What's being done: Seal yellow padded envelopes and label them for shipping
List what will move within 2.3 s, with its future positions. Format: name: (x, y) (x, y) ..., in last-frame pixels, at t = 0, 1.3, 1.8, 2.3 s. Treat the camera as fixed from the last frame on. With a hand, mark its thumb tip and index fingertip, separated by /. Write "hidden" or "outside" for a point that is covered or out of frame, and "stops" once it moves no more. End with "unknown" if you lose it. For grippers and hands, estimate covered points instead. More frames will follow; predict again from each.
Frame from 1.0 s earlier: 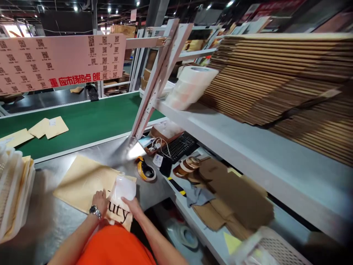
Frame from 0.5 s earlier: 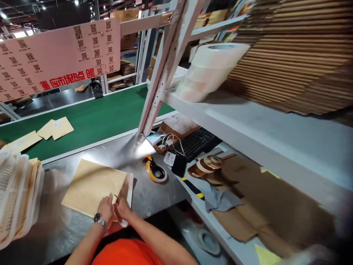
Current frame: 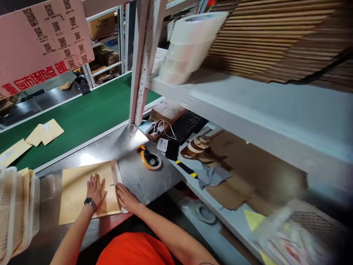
right hand: (117, 202)/(112, 194) outside outside unknown

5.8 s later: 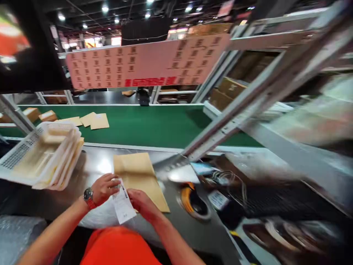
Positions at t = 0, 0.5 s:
white shipping label: (123, 202) (145, 194)
left hand: (115, 186)/(118, 192) (151, 206)/(147, 206)
right hand: (130, 189)/(126, 196) (157, 202)/(150, 205)

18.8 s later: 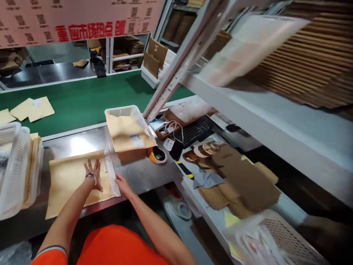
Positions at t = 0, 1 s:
left hand: (102, 193)/(100, 163) (109, 161)/(104, 152)
right hand: (114, 180)/(110, 175) (113, 206)/(105, 197)

